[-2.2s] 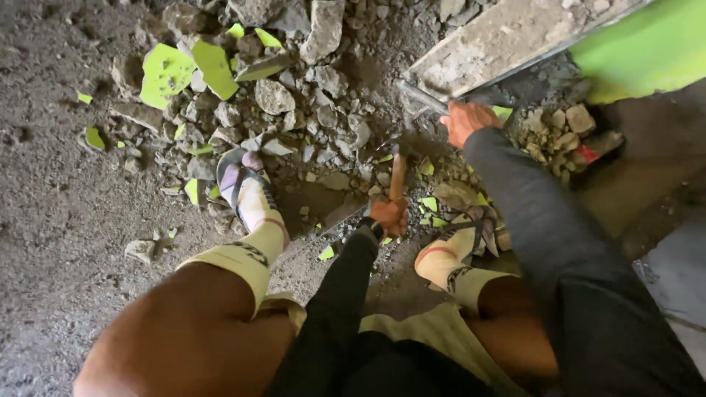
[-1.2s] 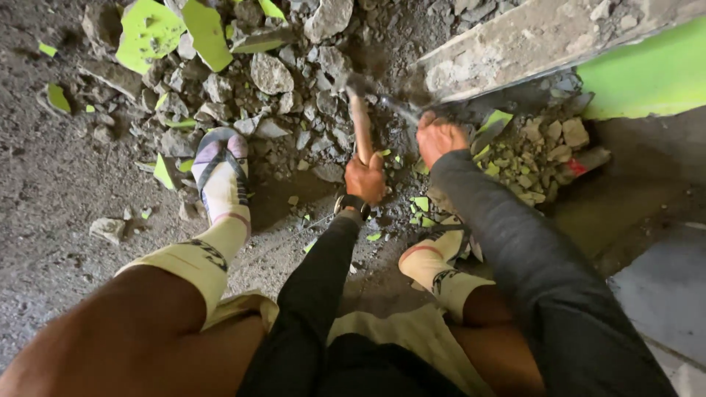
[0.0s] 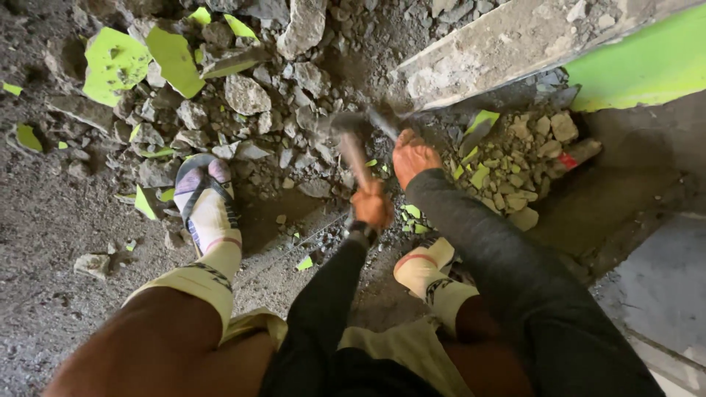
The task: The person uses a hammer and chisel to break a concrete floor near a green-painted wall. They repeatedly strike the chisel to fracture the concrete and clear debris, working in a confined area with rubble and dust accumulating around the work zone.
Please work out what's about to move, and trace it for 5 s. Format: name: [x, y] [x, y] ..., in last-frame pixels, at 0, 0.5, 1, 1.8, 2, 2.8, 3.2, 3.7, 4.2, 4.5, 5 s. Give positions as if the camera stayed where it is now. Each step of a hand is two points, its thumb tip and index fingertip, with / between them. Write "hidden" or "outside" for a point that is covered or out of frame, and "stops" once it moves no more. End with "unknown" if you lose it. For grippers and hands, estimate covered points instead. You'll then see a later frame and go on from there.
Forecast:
claw hammer with wooden handle: [355, 158] [317, 152] [322, 145] [360, 152] [362, 150] [352, 145] [344, 154] [342, 159] [340, 163] [398, 131] [383, 113]
steel chisel: [388, 128] [385, 124] [384, 123] [392, 127] [410, 136] [418, 124] [426, 123] [418, 121] [415, 120] [406, 116] [400, 117]
left hand: [365, 179]/[376, 186] [358, 169]/[364, 176] [365, 164]/[368, 172] [384, 181]/[387, 191] [384, 180]/[388, 192] [369, 176]/[366, 184] [345, 190]/[342, 196] [347, 195]/[334, 200] [338, 200]/[324, 193] [398, 173]/[376, 178] [383, 141]/[365, 155]
right hand: [406, 148]/[411, 130] [403, 149]/[409, 131] [403, 151]/[406, 133] [408, 154]/[416, 146] [429, 159]/[442, 152] [418, 149]/[428, 157] [423, 148]/[429, 155] [420, 147]/[423, 150] [415, 148]/[420, 151] [406, 146]/[414, 149] [405, 145]/[407, 156]

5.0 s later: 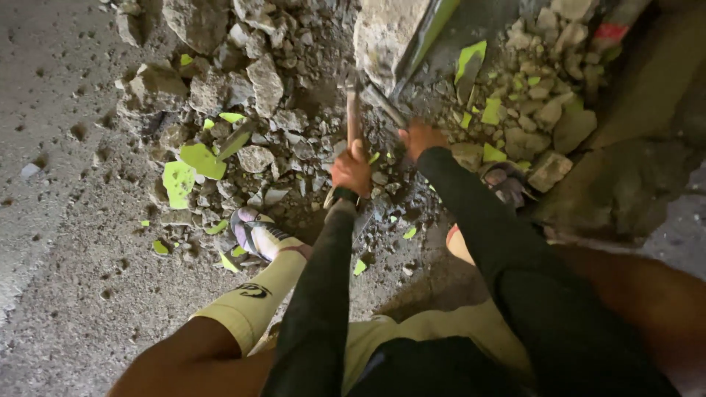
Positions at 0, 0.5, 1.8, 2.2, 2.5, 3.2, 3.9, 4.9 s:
claw hammer with wooden handle: [353, 119] [346, 111] [335, 153] [339, 161] [340, 158] [356, 108] [349, 108] [343, 105]
steel chisel: [388, 108] [391, 107] [407, 92] [391, 94] [393, 92] [389, 100] [388, 98] [390, 105]
left hand: [362, 141]/[363, 159] [360, 144]/[359, 143] [349, 174]/[356, 191] [346, 182]/[350, 195] [350, 184]/[350, 189] [366, 132]/[360, 149] [357, 135]/[361, 152] [359, 136]/[349, 121]
right hand: [404, 128]/[418, 135] [402, 131]/[417, 130] [415, 117]/[432, 112] [404, 122]/[420, 122] [402, 119]/[417, 116] [402, 124]/[417, 124] stops

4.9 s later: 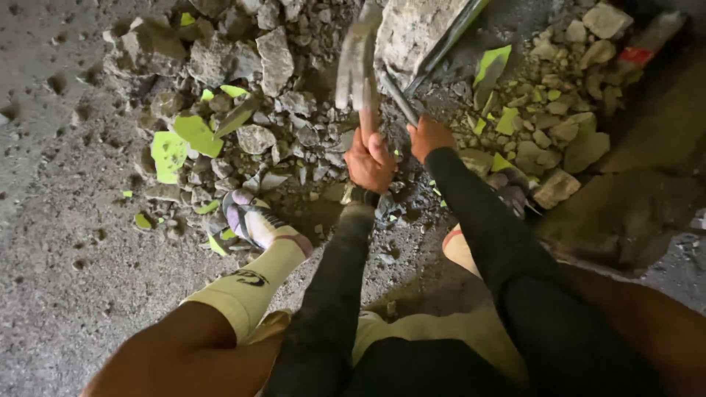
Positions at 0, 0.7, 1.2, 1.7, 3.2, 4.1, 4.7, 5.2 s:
claw hammer with wooden handle: [364, 94] [348, 154] [350, 155] [352, 160] [371, 102] [366, 100] [374, 111] [369, 112]
steel chisel: [402, 103] [413, 93] [416, 97] [407, 91] [406, 102] [406, 107] [410, 110] [406, 105]
left hand: [376, 129]/[367, 112] [351, 170]/[352, 187] [355, 176]/[356, 191] [356, 179]/[357, 195] [372, 138]/[364, 138] [366, 133]/[368, 150] [370, 137]/[370, 152] [367, 142]/[362, 159]
right hand: [410, 126]/[425, 125] [419, 123]/[439, 123] [425, 122]/[442, 122] [414, 119]/[431, 120] [412, 125]/[428, 121] [413, 129]/[430, 128] stops

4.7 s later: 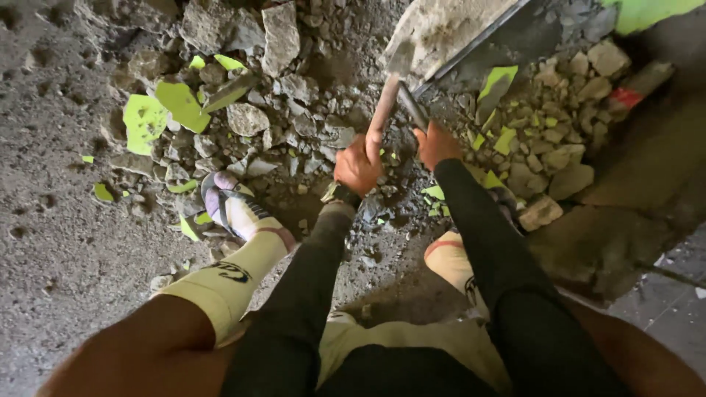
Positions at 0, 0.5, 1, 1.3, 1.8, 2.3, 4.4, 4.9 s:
claw hammer with wooden handle: [383, 106] [375, 106] [373, 105] [352, 137] [358, 147] [349, 149] [361, 119] [383, 90]
steel chisel: [414, 108] [409, 103] [409, 102] [408, 92] [418, 92] [426, 99] [417, 103] [421, 101]
left hand: [376, 134]/[371, 149] [370, 137]/[361, 154] [370, 136]/[360, 149] [359, 160]/[357, 180] [361, 168]/[354, 185] [351, 171]/[349, 187] [391, 157]/[389, 157] [383, 148]/[379, 136]
right hand: [416, 128]/[431, 129] [412, 127]/[427, 133] [412, 129]/[428, 134] [412, 126]/[428, 130] [424, 119]/[443, 121] [433, 128]/[450, 127] [423, 133]/[438, 133] [424, 136]/[438, 133]

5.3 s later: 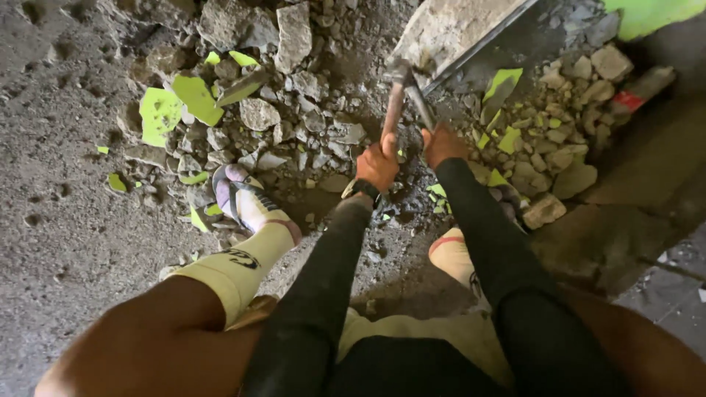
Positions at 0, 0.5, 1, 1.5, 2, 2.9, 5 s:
claw hammer with wooden handle: [393, 108] [360, 157] [361, 160] [371, 73] [378, 75] [337, 65] [417, 205]
steel chisel: [421, 106] [414, 89] [418, 92] [417, 92] [417, 95] [417, 99] hidden
left hand: [394, 140]/[379, 139] [374, 178]/[366, 193] [372, 181]/[362, 193] [378, 134]/[378, 113] [386, 110]/[382, 128] [365, 105]/[377, 114] [242, 211]/[226, 181]
right hand: [421, 133]/[435, 138] [418, 120]/[436, 119] [420, 123]/[437, 125] [420, 120]/[436, 122] [418, 123]/[434, 127] [418, 128]/[433, 131] unknown

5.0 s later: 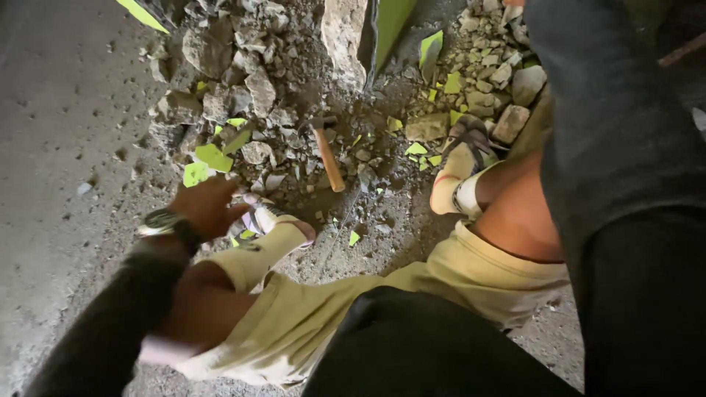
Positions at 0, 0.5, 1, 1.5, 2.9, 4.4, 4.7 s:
claw hammer with wooden handle: [328, 152] [328, 152] [328, 152] [328, 152] [277, 80] [304, 79] [285, 74]
left hand: [248, 209]/[235, 194] [198, 201]/[203, 203] [181, 190]/[172, 199] [320, 146]/[310, 145] [346, 93]/[340, 93] [341, 108]/[332, 62] [348, 94]/[326, 73]

